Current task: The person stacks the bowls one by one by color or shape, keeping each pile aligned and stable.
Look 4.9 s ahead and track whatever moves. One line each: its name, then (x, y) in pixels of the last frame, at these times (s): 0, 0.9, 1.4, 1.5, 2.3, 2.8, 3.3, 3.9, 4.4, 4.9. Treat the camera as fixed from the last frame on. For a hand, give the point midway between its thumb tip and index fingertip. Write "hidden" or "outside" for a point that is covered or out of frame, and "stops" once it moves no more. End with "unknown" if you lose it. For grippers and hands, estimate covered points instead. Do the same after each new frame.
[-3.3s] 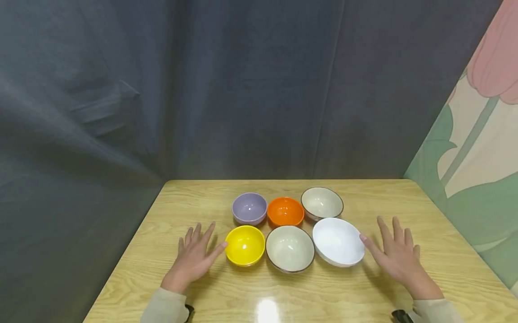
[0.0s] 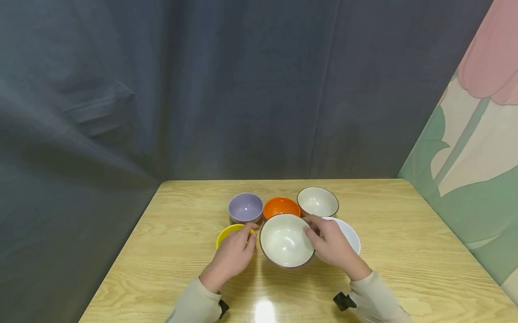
cream bowl with dark rim: (287, 240) (308, 237) (315, 236) (316, 236) (325, 234) (332, 236) stops
left hand: (263, 231) (281, 236) (296, 239) (298, 239) (310, 240) (315, 244) (319, 241) (321, 234) (319, 234) (316, 235)
right hand: (308, 226) (330, 224) (339, 223) (340, 222) (348, 221) (356, 222) (358, 225) (358, 226) stops

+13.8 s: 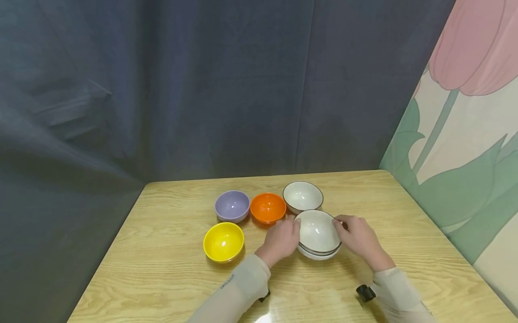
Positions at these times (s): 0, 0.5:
right hand: (340, 220) (332, 196)

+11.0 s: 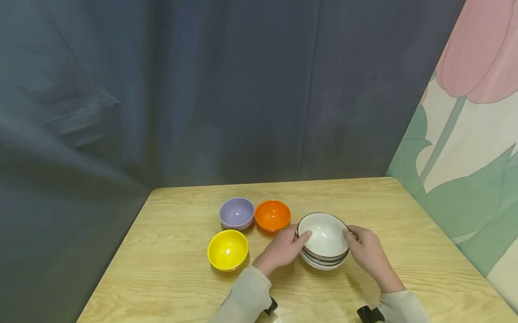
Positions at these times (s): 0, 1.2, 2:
left hand: (314, 231) (319, 242) (319, 243)

